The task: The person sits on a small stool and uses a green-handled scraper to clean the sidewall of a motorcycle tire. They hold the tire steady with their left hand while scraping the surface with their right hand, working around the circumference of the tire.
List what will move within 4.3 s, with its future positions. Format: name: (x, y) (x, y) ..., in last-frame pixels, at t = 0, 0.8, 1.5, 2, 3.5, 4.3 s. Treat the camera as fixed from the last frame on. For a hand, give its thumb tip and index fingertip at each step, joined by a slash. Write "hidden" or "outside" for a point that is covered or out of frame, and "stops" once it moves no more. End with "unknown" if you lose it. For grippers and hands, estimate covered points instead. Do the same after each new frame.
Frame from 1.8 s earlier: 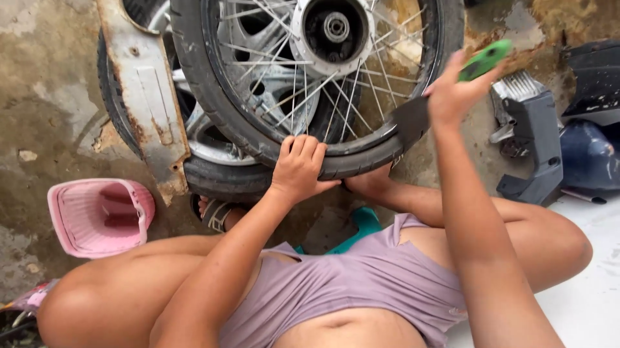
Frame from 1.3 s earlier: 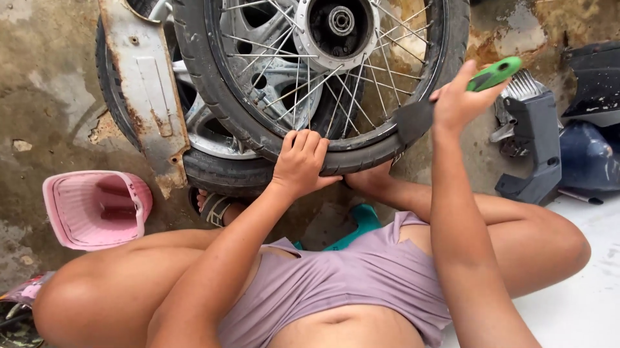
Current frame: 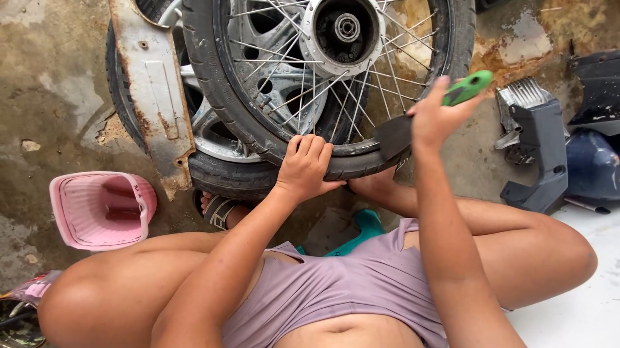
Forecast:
green-handled scraper: (433, 109) (550, 129) (500, 120) (472, 66) (473, 61) (469, 68)
left hand: (338, 179)/(327, 149) (345, 180)/(326, 151) (308, 130)/(283, 135) (302, 117)/(281, 130) stops
right hand: (423, 92)/(446, 91) (563, 98)/(577, 101) (550, 92)/(525, 101) (508, 21)/(487, 44) (506, 18)/(481, 36) (501, 25)/(481, 39)

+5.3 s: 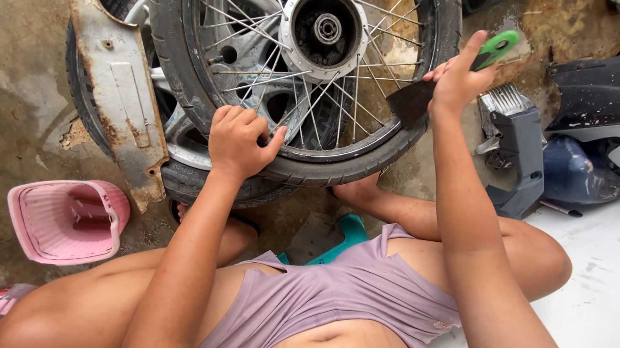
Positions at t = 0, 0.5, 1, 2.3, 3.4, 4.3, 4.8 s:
green-handled scraper: (450, 75) (454, 75) (454, 77) (415, 108) (331, 159) (325, 153) (322, 153)
wire-spoked motorcycle wheel with tire: (322, 35) (322, 35) (323, 34) (323, 42) (323, 41) (316, 45) (315, 47)
left hand: (283, 126)/(260, 141) (284, 127)/(261, 142) (282, 126)/(260, 143) (225, 105)/(200, 87) (219, 104)/(203, 85) (217, 104)/(202, 87) (208, 108)/(201, 85)
right hand: (483, 34)/(464, 55) (481, 35)/(469, 51) (484, 37)/(465, 49) (443, 135)/(444, 106) (354, 172)/(327, 154) (338, 172)/(312, 158) (335, 171)/(308, 157)

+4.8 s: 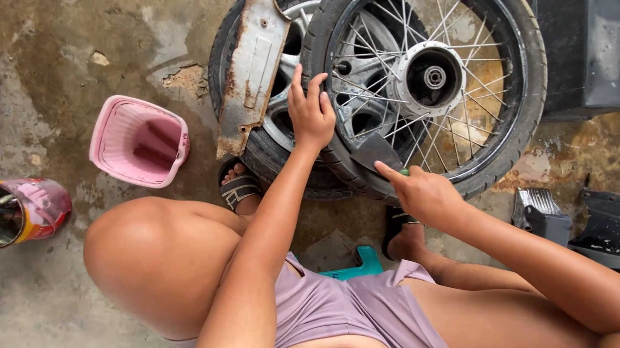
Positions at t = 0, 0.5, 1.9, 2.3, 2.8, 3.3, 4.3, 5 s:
green-handled scraper: (392, 166) (402, 173) (406, 175) (404, 176) (406, 180) (407, 182) (403, 179) (393, 171)
left hand: (320, 93)/(325, 74) (323, 93)/(309, 64) (325, 91)/(318, 80) stops
right hand: (398, 186)/(378, 165) (410, 193)/(388, 172) (427, 202)/(393, 175) (425, 206)/(392, 175) (426, 210)/(394, 179) (423, 214)/(394, 181) (418, 210)/(389, 176) (407, 200)/(378, 167)

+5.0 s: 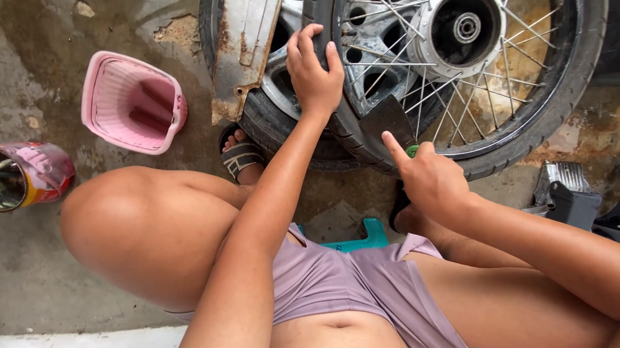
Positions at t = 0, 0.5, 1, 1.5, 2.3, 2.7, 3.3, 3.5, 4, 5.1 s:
green-handled scraper: (404, 141) (402, 139) (403, 145) (416, 162) (405, 144) (410, 166) (401, 161) (390, 147) (381, 123) (388, 128)
left hand: (329, 46)/(322, 31) (328, 45)/(320, 28) (328, 45)/(320, 29) (328, 44)/(321, 29) (326, 42)/(319, 29) (326, 41)/(318, 27) (326, 18)/outside stops
right hand: (418, 175)/(387, 136) (415, 176)/(387, 135) (415, 178)/(389, 138) (431, 194)/(403, 155) (400, 171)/(391, 132) (408, 179)/(410, 151) (394, 173)/(392, 148) (379, 155)/(380, 134) (368, 129)/(368, 111) (374, 137)/(376, 115)

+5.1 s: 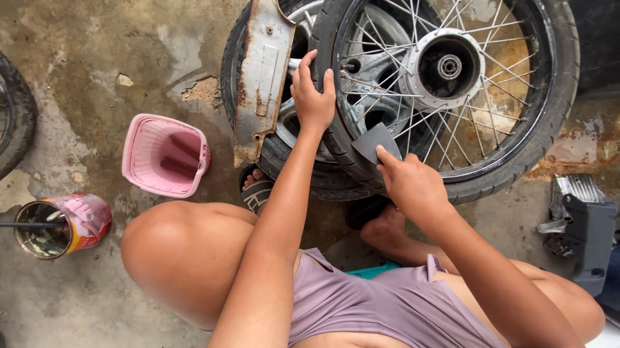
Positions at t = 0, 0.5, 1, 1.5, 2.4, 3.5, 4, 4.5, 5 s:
green-handled scraper: (391, 159) (396, 163) (390, 159) (387, 155) (406, 170) (403, 177) (409, 176) (398, 170) (412, 176)
right hand: (380, 168)/(379, 149) (386, 172)/(385, 153) (379, 168)/(378, 150) (378, 163)/(374, 146) (401, 179)/(389, 163) (398, 186)/(386, 169) (404, 186)/(394, 169) (392, 177)/(384, 160) (405, 187)/(399, 168)

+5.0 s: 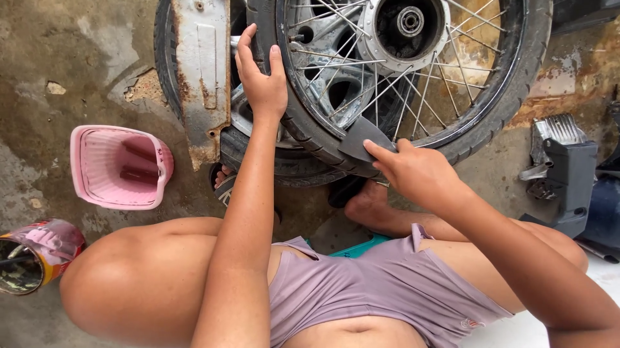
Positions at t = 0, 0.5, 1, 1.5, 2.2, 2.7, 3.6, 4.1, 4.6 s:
green-handled scraper: (383, 152) (390, 157) (384, 150) (395, 155) (393, 154) (377, 152) (398, 153) (387, 150) (373, 146)
right hand: (377, 164)/(368, 145) (385, 166)/(376, 147) (377, 161)/(370, 140) (392, 169)/(383, 149) (386, 168)/(380, 146) (374, 161)/(367, 143) (393, 167)/(385, 146) (380, 163)/(372, 140) (367, 158)/(360, 136)

